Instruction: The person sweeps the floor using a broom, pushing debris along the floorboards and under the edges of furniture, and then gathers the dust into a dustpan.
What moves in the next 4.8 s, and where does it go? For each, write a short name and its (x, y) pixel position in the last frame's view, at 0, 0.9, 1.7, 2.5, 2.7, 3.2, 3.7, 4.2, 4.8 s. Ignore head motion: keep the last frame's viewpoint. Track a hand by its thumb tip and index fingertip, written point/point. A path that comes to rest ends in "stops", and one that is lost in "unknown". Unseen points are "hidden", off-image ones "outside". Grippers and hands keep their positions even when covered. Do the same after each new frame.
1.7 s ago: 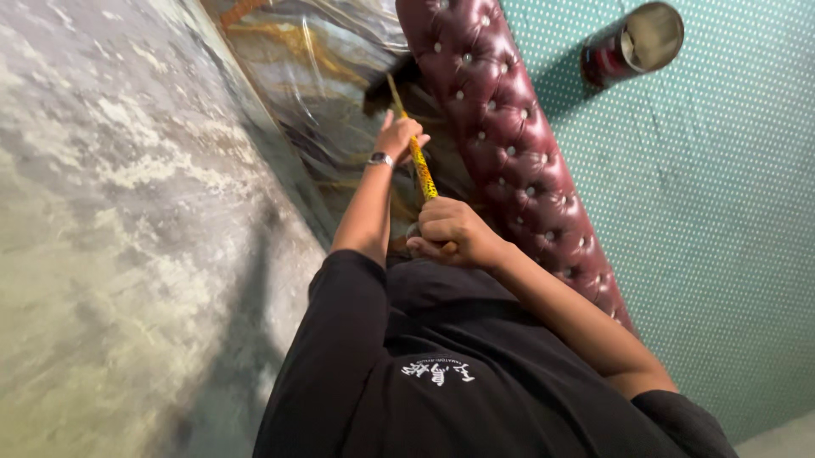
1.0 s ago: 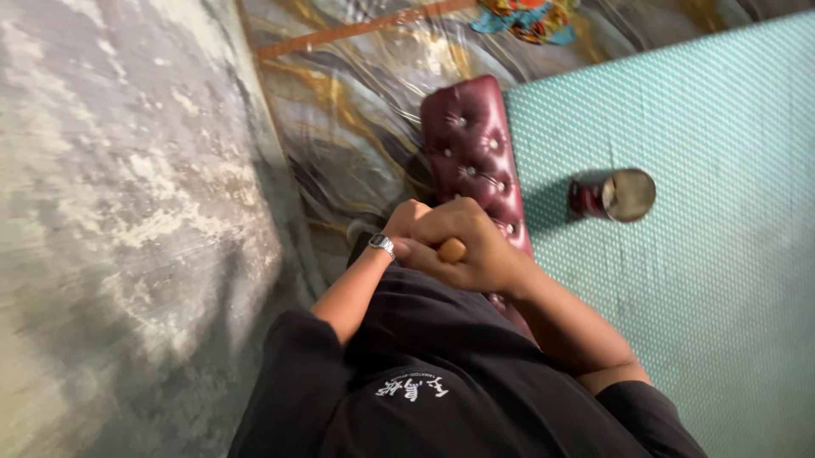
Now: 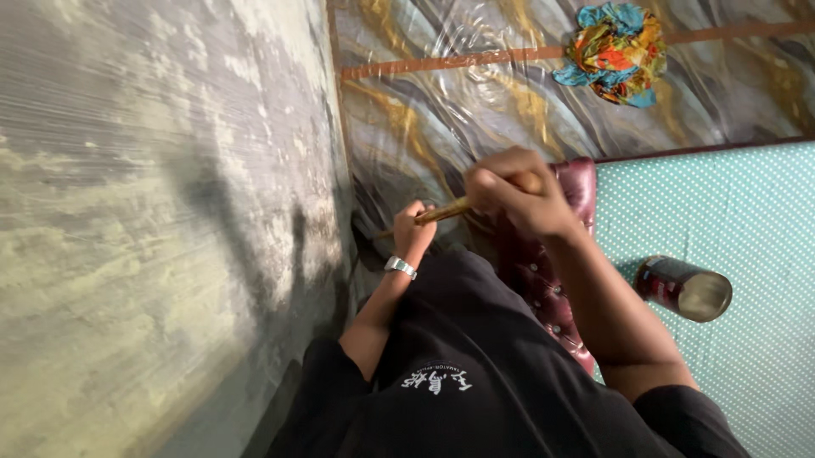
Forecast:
yellow-handled broom with dark head: (430, 216) (430, 146) (510, 105) (644, 79) (733, 105) (618, 14) outside outside outside
left hand: (434, 202)/(423, 216) (445, 142)/(428, 158) (523, 126)/(508, 127) (607, 103)/(593, 106) (673, 153)/(655, 146) (573, 61)/(562, 65) (678, 74)/(659, 71) outside outside
right hand: (482, 180)/(501, 208) (476, 136)/(502, 163) (600, 171)/(601, 181) (764, 142)/(782, 168) outside (716, 41)/(735, 59) outside outside outside

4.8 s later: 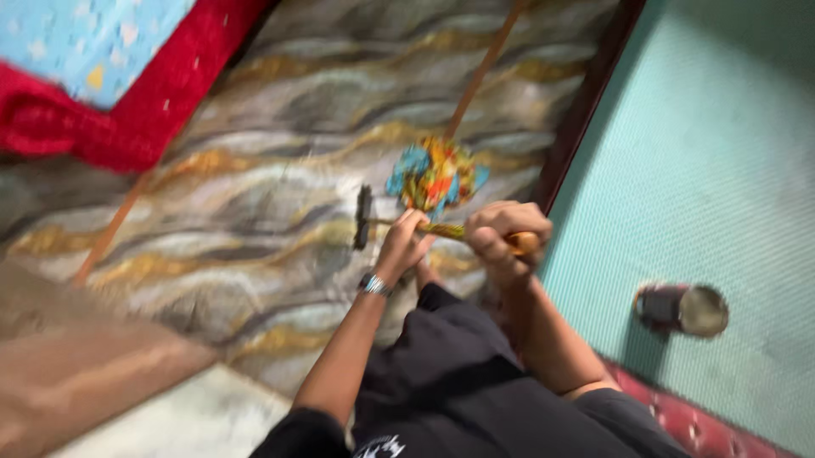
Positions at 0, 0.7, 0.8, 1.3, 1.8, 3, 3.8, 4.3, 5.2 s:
yellow-handled broom with dark head: (427, 228) outside outside outside outside outside outside outside outside
left hand: (428, 233)/(426, 223) outside outside outside outside outside outside outside outside
right hand: (480, 233)/(494, 250) outside outside outside outside outside outside outside outside

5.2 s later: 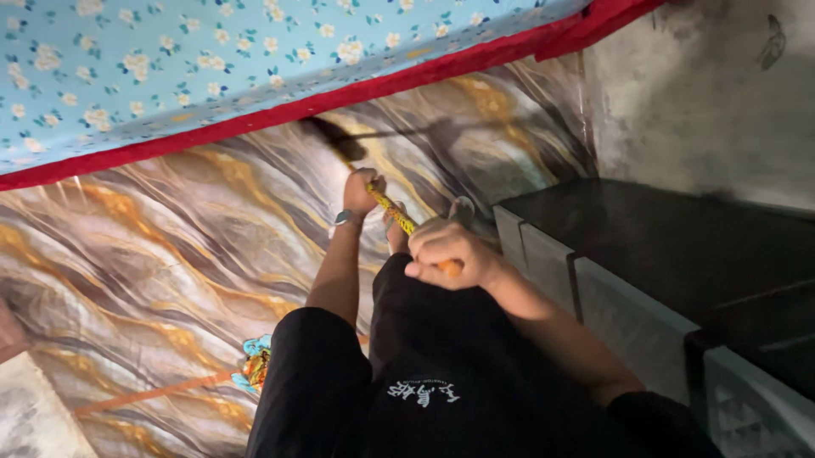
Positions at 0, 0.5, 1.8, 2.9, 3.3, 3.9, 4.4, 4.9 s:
yellow-handled broom with dark head: (379, 198) (568, 204) (455, 216) (413, 203) (340, 229) (610, 212) (629, 213) (578, 218)
left hand: (381, 182)/(373, 186) (565, 201)/(555, 194) (451, 207)/(455, 180) (440, 185)/(432, 188) (355, 203)/(347, 210) (611, 212)/(595, 201) (630, 210)/(607, 206) (585, 209)/(563, 207)
right hand: (408, 276)/(437, 268) (686, 363)/(698, 349) (608, 279)/(604, 288) (377, 325)/(408, 307) (398, 320)/(423, 310) (585, 281)/(622, 302) (668, 298)/(690, 325) (598, 267)/(621, 291)

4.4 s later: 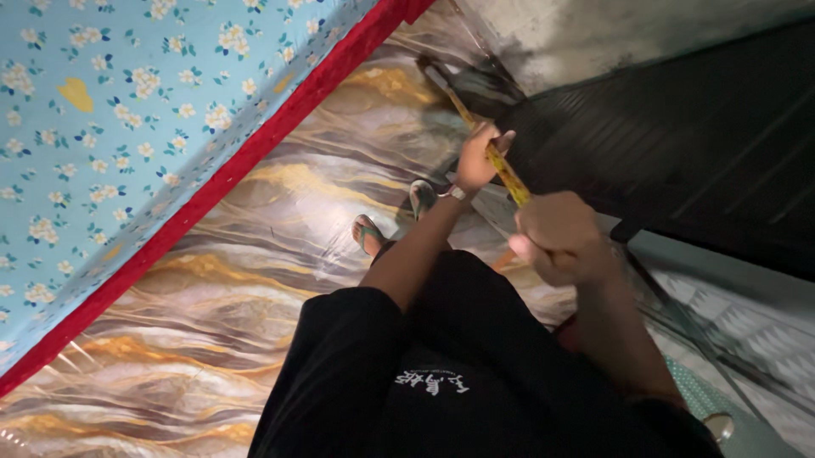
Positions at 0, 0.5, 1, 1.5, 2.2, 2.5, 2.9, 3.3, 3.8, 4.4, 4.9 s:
yellow-handled broom with dark head: (492, 153) (461, 175) (310, 266) (386, 228) (234, 327) (348, 265) (268, 287) (223, 319) (362, 257) (130, 401) outside
left hand: (516, 138)/(496, 144) (485, 153)/(468, 161) (342, 233)/(332, 239) (436, 185)/(426, 185) (280, 285)/(272, 286) (406, 223)/(399, 200) (316, 238)/(315, 231) (259, 271)/(254, 279) (414, 211)/(406, 211) (190, 321)/(181, 336) (131, 360)/(145, 366)
right hand: (515, 238)/(551, 250) (456, 234)/(488, 244) (371, 287)/(386, 297) (316, 382)/(343, 363) (273, 394)/(283, 387) (315, 444)/(320, 423) (242, 433)/(257, 410) (256, 408)/(269, 398) (289, 417)/(312, 406) outside outside

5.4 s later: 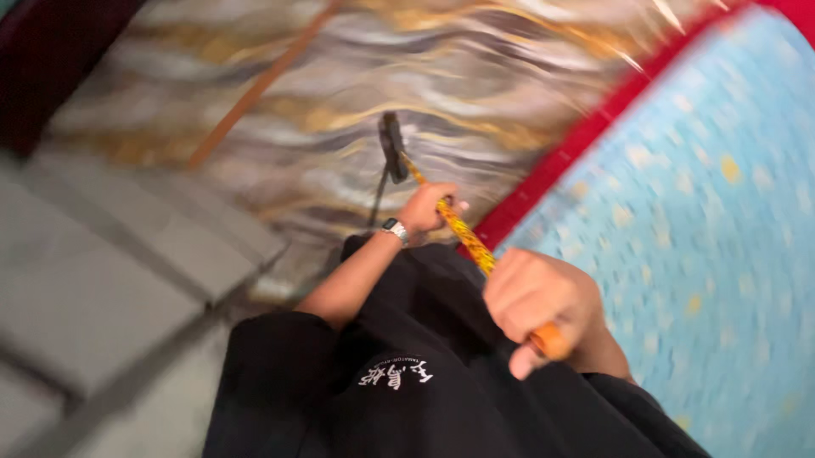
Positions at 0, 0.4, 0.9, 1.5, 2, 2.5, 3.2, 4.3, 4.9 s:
yellow-handled broom with dark head: (443, 209) (268, 248) (300, 215) (300, 169) (272, 151) (283, 60) (258, 48) (410, 59) (566, 72)
left hand: (467, 204)/(448, 202) (298, 224)/(300, 217) (363, 188)/(360, 182) (340, 159)/(338, 152) (329, 157)/(321, 148) (331, 85)/(331, 82) (312, 100)/(307, 104) (418, 116)/(413, 118) (544, 126)/(539, 116)
right hand: (521, 380)/(536, 333) (264, 293)/(305, 277) (233, 358)/(263, 330) (255, 217)/(286, 210) (255, 192)/(298, 167) (207, 51)/(238, 47) outside outside/(496, 7) (614, 74)/(635, 108)

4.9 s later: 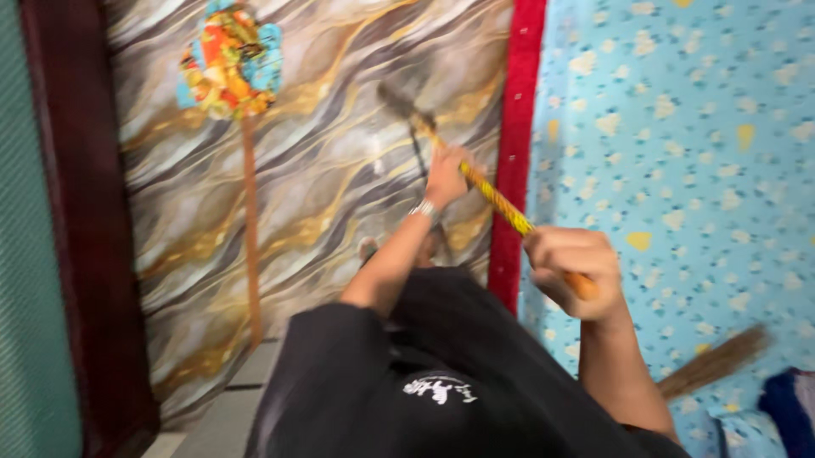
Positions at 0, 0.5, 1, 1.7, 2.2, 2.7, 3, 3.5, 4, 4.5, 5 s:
yellow-handled broom with dark head: (466, 170) (469, 147) (518, 21) (497, 15) (529, 35) outside outside (210, 127) outside outside outside
left hand: (483, 171)/(472, 165) (451, 163)/(455, 153) (514, 77)/(511, 78) (483, 58)/(482, 60) (519, 110)/(515, 106) (435, 26)/(436, 18) outside (255, 143)/(256, 150) outside outside outside
right hand: (511, 276)/(550, 281) (498, 178)/(505, 183) (632, 19)/(627, 66) (489, 10)/(511, 29) outside outside outside (200, 42)/(214, 27) outside outside outside

